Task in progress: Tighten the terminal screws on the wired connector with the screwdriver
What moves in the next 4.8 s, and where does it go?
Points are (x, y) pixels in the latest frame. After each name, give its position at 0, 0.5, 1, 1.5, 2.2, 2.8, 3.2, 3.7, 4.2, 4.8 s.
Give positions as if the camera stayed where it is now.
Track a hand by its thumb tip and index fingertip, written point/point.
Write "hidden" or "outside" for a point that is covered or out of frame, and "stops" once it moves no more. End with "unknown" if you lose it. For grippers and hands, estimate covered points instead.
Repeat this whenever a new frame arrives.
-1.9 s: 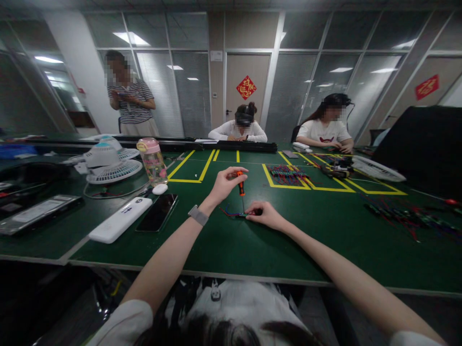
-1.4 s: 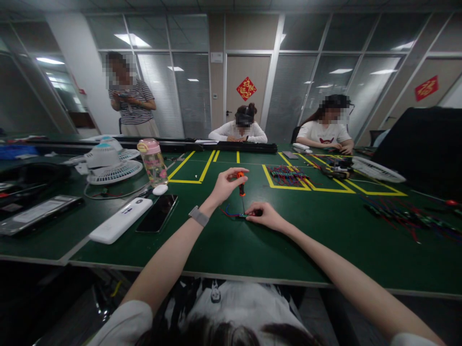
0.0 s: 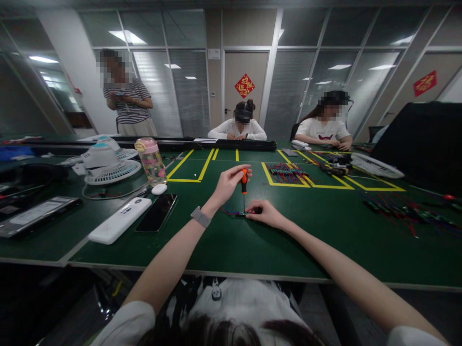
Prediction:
left hand: (246, 172)/(251, 167) (246, 172)/(254, 166) (245, 172)/(253, 167) (247, 173)/(255, 168) (250, 176)/(259, 169) (249, 175)/(257, 173) (254, 180)/(252, 175) (248, 174)/(250, 171) (246, 172)/(251, 166) (245, 172)/(252, 165)

